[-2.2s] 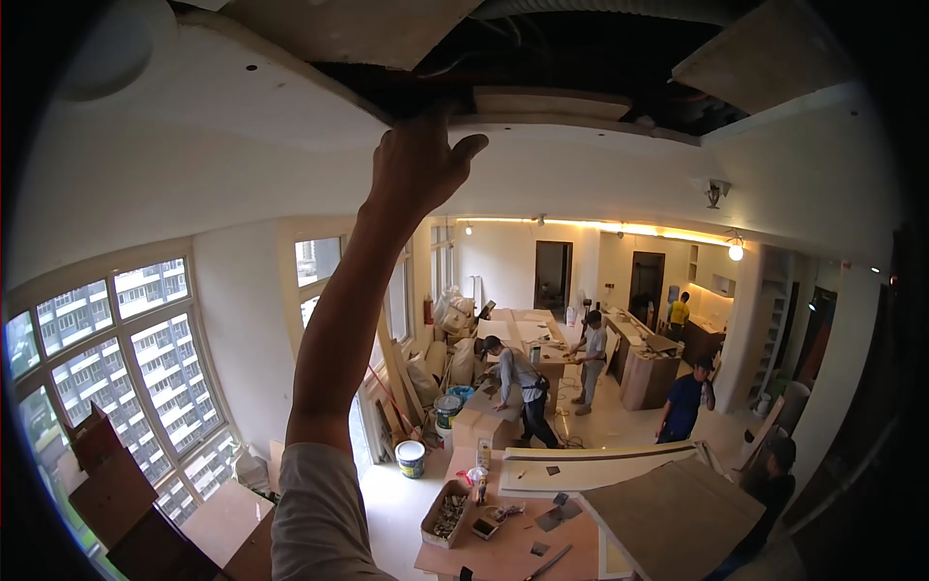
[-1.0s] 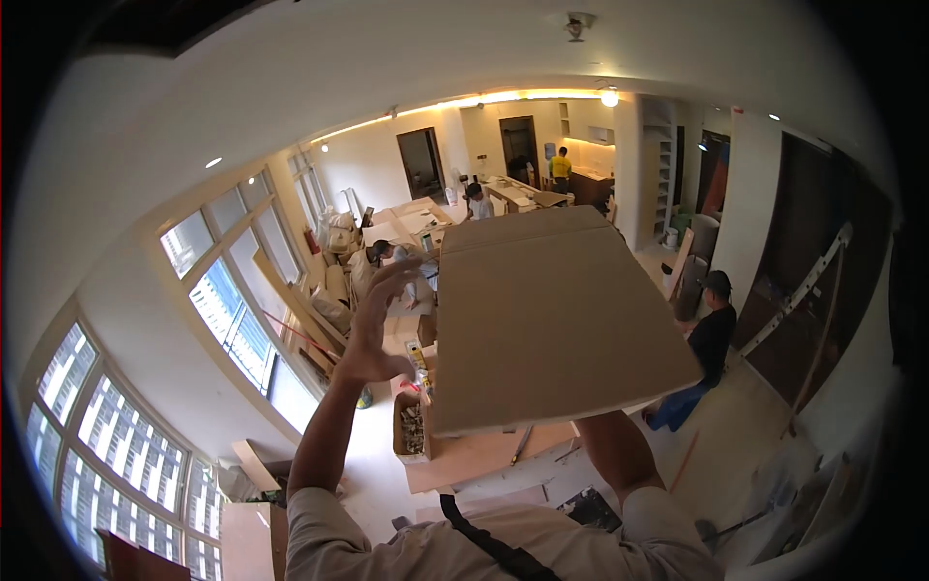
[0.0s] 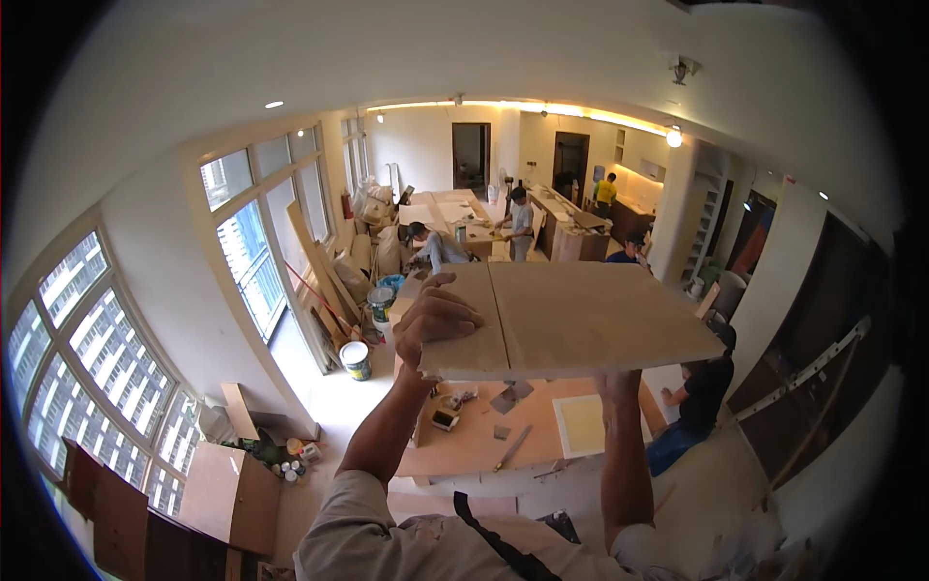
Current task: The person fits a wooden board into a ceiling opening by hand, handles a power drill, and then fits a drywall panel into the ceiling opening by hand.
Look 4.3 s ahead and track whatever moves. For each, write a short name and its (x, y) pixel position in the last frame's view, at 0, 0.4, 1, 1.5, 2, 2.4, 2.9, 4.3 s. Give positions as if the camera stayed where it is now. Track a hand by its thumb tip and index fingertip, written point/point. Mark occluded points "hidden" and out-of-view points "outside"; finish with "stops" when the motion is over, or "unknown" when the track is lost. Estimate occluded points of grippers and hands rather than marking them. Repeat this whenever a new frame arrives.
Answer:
drywall panel: (569, 311) (559, 163) hidden hidden outside hidden hidden hidden
left hand: (470, 329)/(461, 327) (415, 149)/(309, 156) unknown
right hand: (627, 339)/(623, 314) (666, 177)/(707, 158) unknown

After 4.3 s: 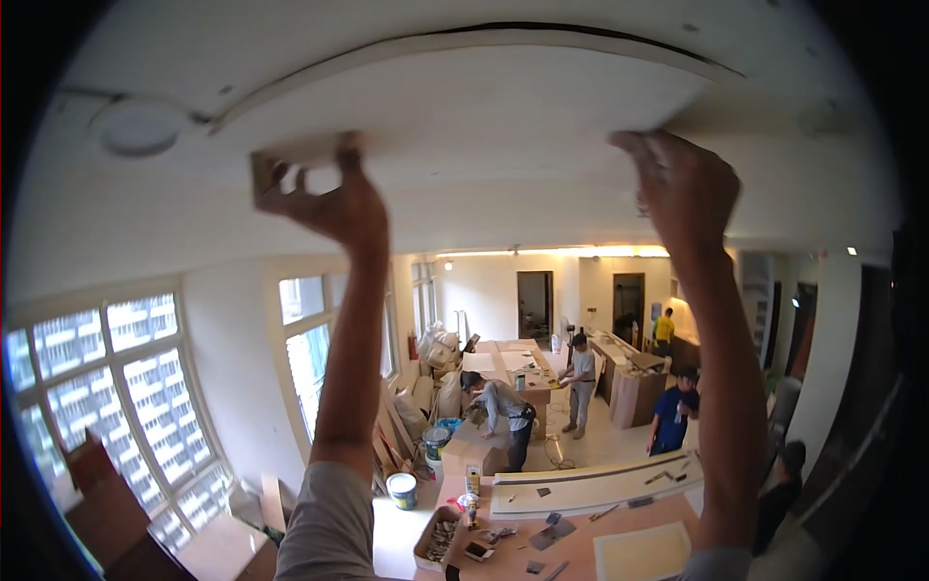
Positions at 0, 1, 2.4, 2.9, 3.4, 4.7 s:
drywall panel: (472, 105) (443, 112) (486, 220) (496, 260) (489, 292) (593, 264)
left hand: (348, 134)/(263, 153) (368, 138)/(265, 150) (407, 254)/(358, 256) (470, 314)/(474, 308) (448, 313)/(425, 307) (522, 323)/(503, 303)
right hand: (624, 138)/(623, 136) (624, 139)/(635, 141) (609, 225)/(664, 228) (523, 302)/(561, 272) (537, 303)/(555, 270) (581, 316)/(587, 300)

